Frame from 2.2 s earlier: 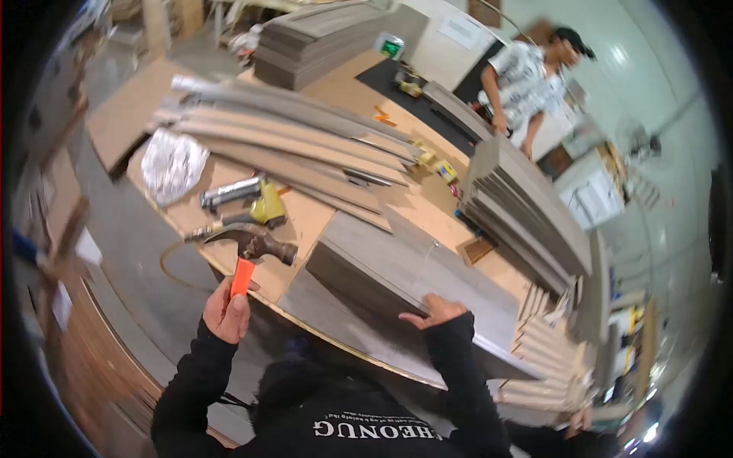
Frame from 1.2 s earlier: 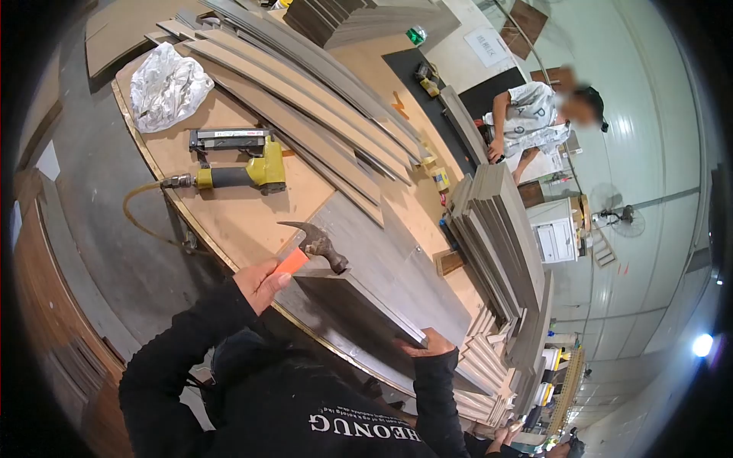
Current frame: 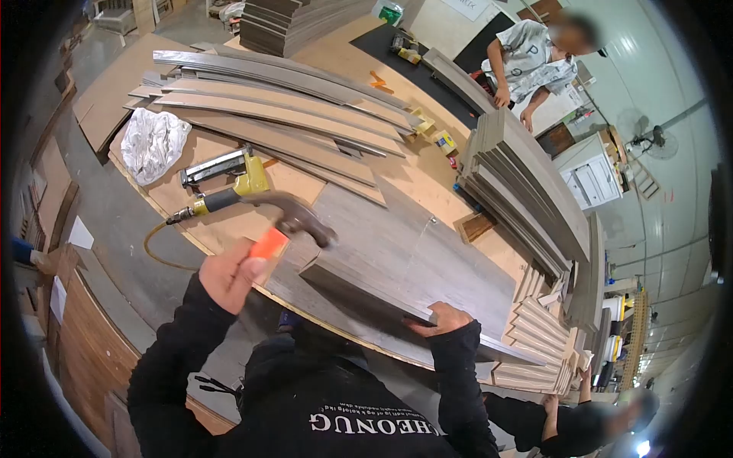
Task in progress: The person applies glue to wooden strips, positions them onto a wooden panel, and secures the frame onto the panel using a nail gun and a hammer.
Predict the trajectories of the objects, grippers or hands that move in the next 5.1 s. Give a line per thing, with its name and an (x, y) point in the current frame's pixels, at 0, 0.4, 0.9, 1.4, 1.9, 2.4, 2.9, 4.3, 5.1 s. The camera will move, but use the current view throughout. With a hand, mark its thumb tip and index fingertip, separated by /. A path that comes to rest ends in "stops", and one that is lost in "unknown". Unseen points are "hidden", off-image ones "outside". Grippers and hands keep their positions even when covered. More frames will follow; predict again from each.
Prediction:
claw hammer with orange handle: (275, 237) (257, 248) (231, 230) (226, 228) (266, 268) (290, 272) (315, 282) (254, 217) (461, 297)
long gray wooden panel: (387, 303) (383, 307) (385, 306) (386, 309) (390, 305) (396, 311) (396, 315) (400, 310) (450, 348)
left hand: (262, 262)/(257, 261) (253, 264)/(260, 277) (236, 250)/(248, 264) (239, 253)/(249, 262) (263, 278)/(269, 285) (273, 293)/(265, 277) (301, 306)/(284, 296) (255, 238)/(259, 252) (298, 248)/(307, 233)
right hand: (410, 324)/(432, 314) (408, 322)/(429, 312) (411, 324)/(431, 314) (409, 324)/(431, 315) (416, 326)/(435, 316) (417, 329)/(436, 316) (418, 328)/(437, 316) (379, 303)/(410, 303) (530, 360)/(542, 370)

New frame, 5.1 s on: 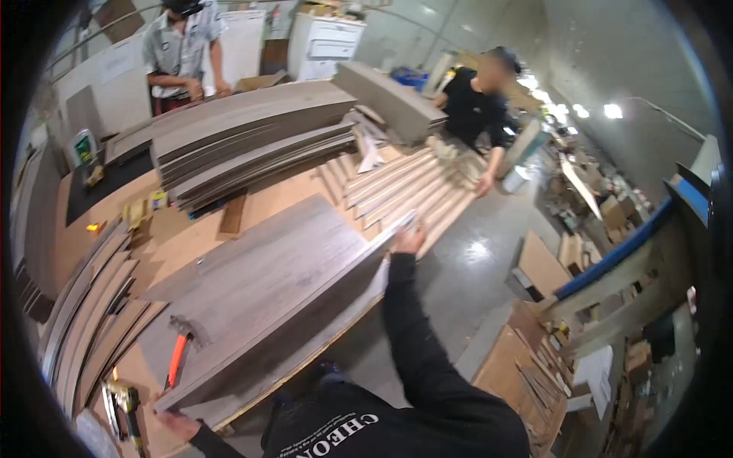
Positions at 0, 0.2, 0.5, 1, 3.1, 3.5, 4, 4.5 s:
claw hammer with orange handle: (178, 355) (178, 355) (178, 355) (164, 351) (160, 268) stops
long gray wooden panel: (295, 330) (282, 323) (293, 343) (287, 341) (282, 315) (281, 313) (288, 308) (291, 308)
left hand: (158, 404)/(155, 387) (164, 394)/(154, 393) (187, 394)/(182, 398) (166, 381)/(156, 378) (180, 422)/(172, 416) (175, 422)/(166, 412) (170, 421)/(166, 418) (168, 412)/(172, 422)
right hand: (392, 227)/(415, 218) (390, 219)/(393, 216) (384, 242)/(389, 245) (382, 244)/(387, 247) (383, 278)/(383, 262) (383, 276)/(386, 262) (387, 269)/(389, 266) (386, 266)/(387, 265)

